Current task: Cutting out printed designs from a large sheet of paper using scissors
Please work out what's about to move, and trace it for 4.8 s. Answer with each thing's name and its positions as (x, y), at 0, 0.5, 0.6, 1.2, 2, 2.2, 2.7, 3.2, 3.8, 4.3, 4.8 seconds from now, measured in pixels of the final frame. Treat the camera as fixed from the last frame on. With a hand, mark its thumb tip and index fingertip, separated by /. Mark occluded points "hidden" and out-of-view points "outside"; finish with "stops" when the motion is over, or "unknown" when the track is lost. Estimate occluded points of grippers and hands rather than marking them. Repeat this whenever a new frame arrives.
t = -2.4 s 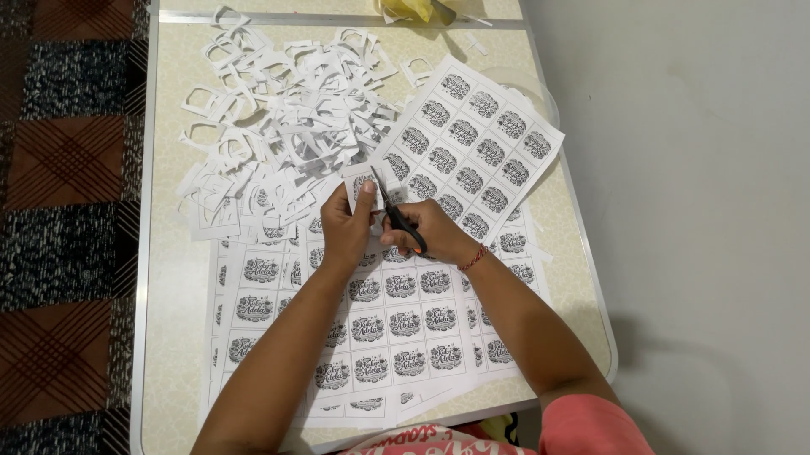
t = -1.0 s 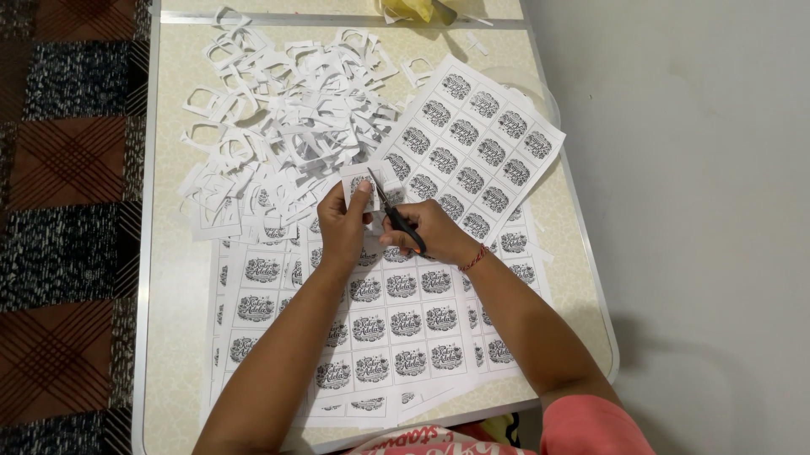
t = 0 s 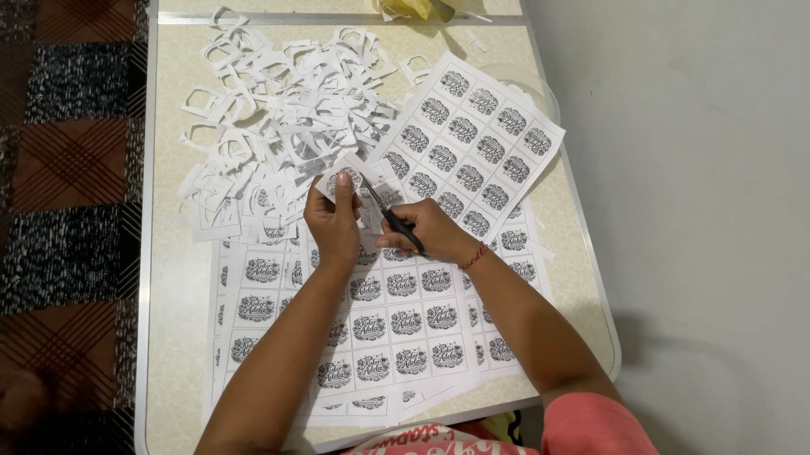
left hand: (342, 178)/(351, 195) (354, 184)/(358, 199) (356, 183)/(360, 198) stops

